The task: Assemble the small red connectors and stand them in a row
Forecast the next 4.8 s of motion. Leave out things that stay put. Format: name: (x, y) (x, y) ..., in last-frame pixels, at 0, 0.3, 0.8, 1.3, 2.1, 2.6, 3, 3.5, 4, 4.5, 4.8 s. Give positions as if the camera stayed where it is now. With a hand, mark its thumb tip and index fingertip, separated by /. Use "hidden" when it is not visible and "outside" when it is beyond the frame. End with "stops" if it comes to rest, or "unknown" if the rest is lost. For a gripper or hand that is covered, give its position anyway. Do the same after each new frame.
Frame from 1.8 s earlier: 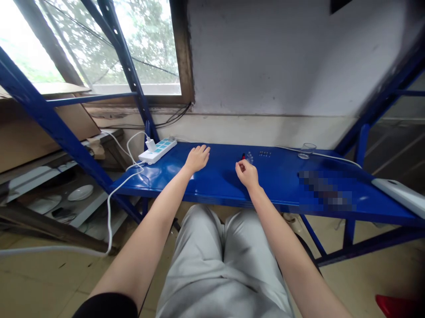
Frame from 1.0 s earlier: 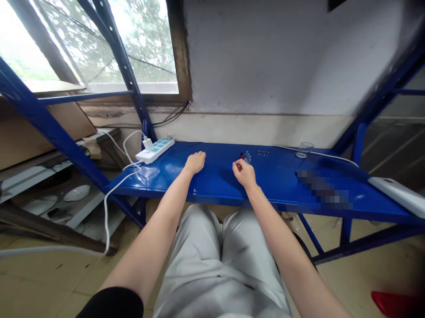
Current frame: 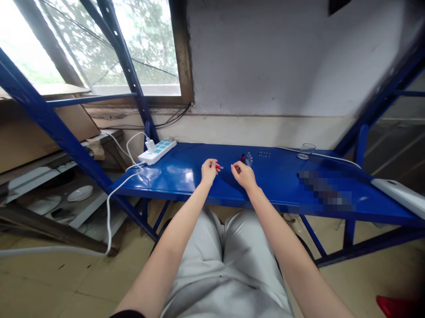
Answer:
red connector sleeve: (218, 167) (219, 168) (222, 169) (225, 166) (223, 164) (215, 162) (224, 165) (242, 167) (246, 169) stops
clear connector insert: (222, 168) (224, 169) hidden hidden hidden (224, 166) (235, 163) (251, 171) stops
left hand: (216, 159)/(218, 160) (219, 160)/(219, 162) (222, 162)/(222, 164) (225, 166)/(222, 162) (223, 164)/(222, 162) (219, 162)/(217, 161) (227, 167)/(226, 166) (248, 170)/(246, 170) (248, 172)/(244, 173) (245, 171)/(248, 162) (244, 173)/(248, 165)
right hand: (233, 166)/(233, 170) (229, 168)/(230, 170) (227, 169)/(227, 172) (231, 167)/(230, 168) (231, 167)/(227, 165) (230, 172)/(229, 171) (235, 169)/(235, 169) (252, 173)/(253, 173) stops

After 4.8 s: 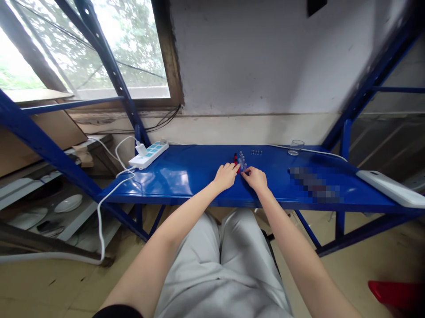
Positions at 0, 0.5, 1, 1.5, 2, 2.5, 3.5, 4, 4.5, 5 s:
red connector sleeve: (238, 170) (237, 167) (210, 163) (210, 165) (210, 165) (210, 165) (211, 167) (209, 166) stops
clear connector insert: (242, 172) (242, 171) (241, 168) (214, 164) (215, 169) (215, 169) hidden hidden hidden hidden
left hand: (237, 173)/(240, 165) (238, 171)/(237, 170) (207, 163)/(207, 162) (205, 163)/(206, 164) (205, 162)/(205, 161) (206, 163)/(207, 162) (211, 167)/(211, 166) stops
right hand: (243, 173)/(245, 173) (243, 172)/(244, 173) (239, 168)/(239, 169) (215, 170)/(216, 170) (216, 172)/(217, 172) (218, 171)/(218, 169) (215, 170)/(216, 170) (214, 169)/(214, 169) (214, 171)/(212, 168) (216, 171)/(213, 163)

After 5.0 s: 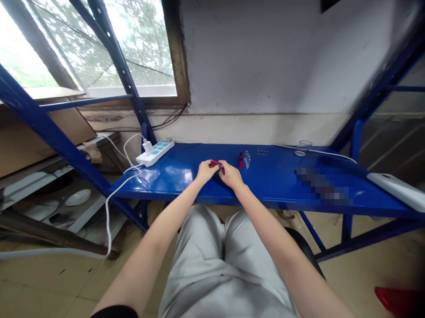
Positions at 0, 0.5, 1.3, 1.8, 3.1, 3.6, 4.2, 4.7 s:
red connector sleeve: (215, 163) (213, 160) (206, 160) stops
left hand: (218, 166)/(218, 166) (215, 165)/(212, 164) (207, 166)/(205, 167) (207, 166)/(205, 167) (237, 169)/(243, 158) (237, 169)/(241, 163) (238, 169)/(238, 168) (235, 167)/(237, 168)
right hand: (222, 170)/(219, 162) (225, 168)/(220, 162) (224, 168)/(220, 162) (224, 168)/(220, 162) (255, 165)/(254, 164) (250, 169)/(250, 167) stops

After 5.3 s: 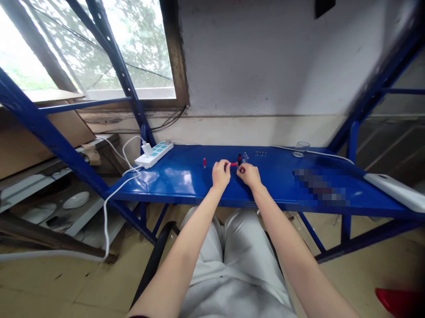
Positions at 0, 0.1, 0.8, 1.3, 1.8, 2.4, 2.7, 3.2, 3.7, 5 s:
red connector sleeve: (234, 164) (234, 164) (234, 166) (235, 165) (235, 165) (235, 168) (235, 168) (221, 159) (209, 163) (208, 163)
clear connector insert: (240, 167) (239, 167) (238, 169) (238, 169) (237, 169) (231, 166) (227, 165) (221, 163) (209, 166) (209, 167)
left hand: (229, 164)/(230, 165) (228, 164)/(230, 164) (231, 165)/(234, 163) (230, 168)/(235, 161) (231, 166)/(234, 159) (233, 167)/(233, 165) (234, 166)/(235, 165) (222, 155)/(223, 156) (208, 159)/(209, 159) (209, 160)/(210, 159)

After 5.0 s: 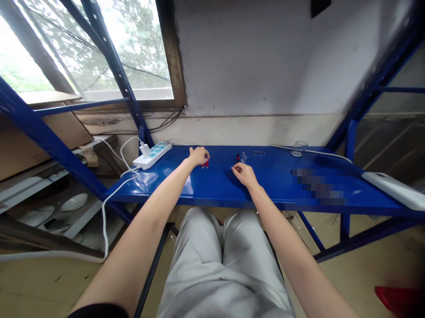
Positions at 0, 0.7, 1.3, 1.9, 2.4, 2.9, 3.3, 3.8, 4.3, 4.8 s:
black connector sleeve: hidden (238, 164) (234, 164) (230, 164) (225, 165) (225, 165) (224, 165) (224, 164) (232, 164) (234, 167)
clear connector insert: hidden (244, 164) (244, 164) (243, 164) (243, 166) (237, 163) (232, 163) (233, 164) (236, 164) hidden
left hand: (207, 160)/(208, 160) (229, 157)/(234, 150) (235, 167)/(239, 159) (228, 166)/(228, 165) (223, 167)/(223, 167) (221, 167)/(221, 166) (220, 167)/(220, 166) (220, 166)/(221, 164) (227, 171)/(229, 161) (230, 170)/(232, 165)
right hand: (233, 168)/(233, 171) (251, 163)/(249, 164) (248, 169)/(244, 168) (244, 170)/(240, 168) (243, 170)/(240, 166) (238, 169)/(234, 168) (240, 162)/(240, 163) (238, 161)/(240, 163) (239, 163)/(236, 163) (243, 163)/(238, 162)

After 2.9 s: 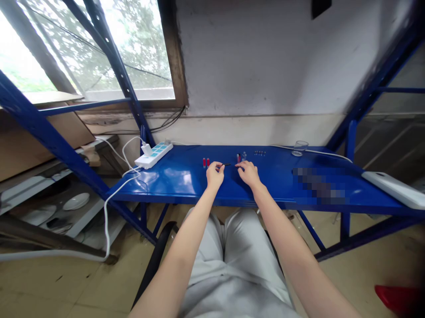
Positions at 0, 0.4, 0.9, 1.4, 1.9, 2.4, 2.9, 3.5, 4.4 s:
black connector sleeve: (226, 164) (225, 164) (226, 164) (233, 163) (235, 166) (235, 168) (235, 167) (216, 158) (212, 162)
clear connector insert: (238, 163) (234, 162) (234, 164) (237, 164) hidden hidden hidden (217, 163) (212, 166)
left hand: (223, 166)/(222, 166) (221, 166)/(221, 166) (221, 165)/(222, 164) (229, 170)/(230, 160) (232, 169)/(233, 164) (233, 170)/(233, 168) (231, 168)/(232, 165) (215, 155)/(216, 155) (211, 158)/(212, 158)

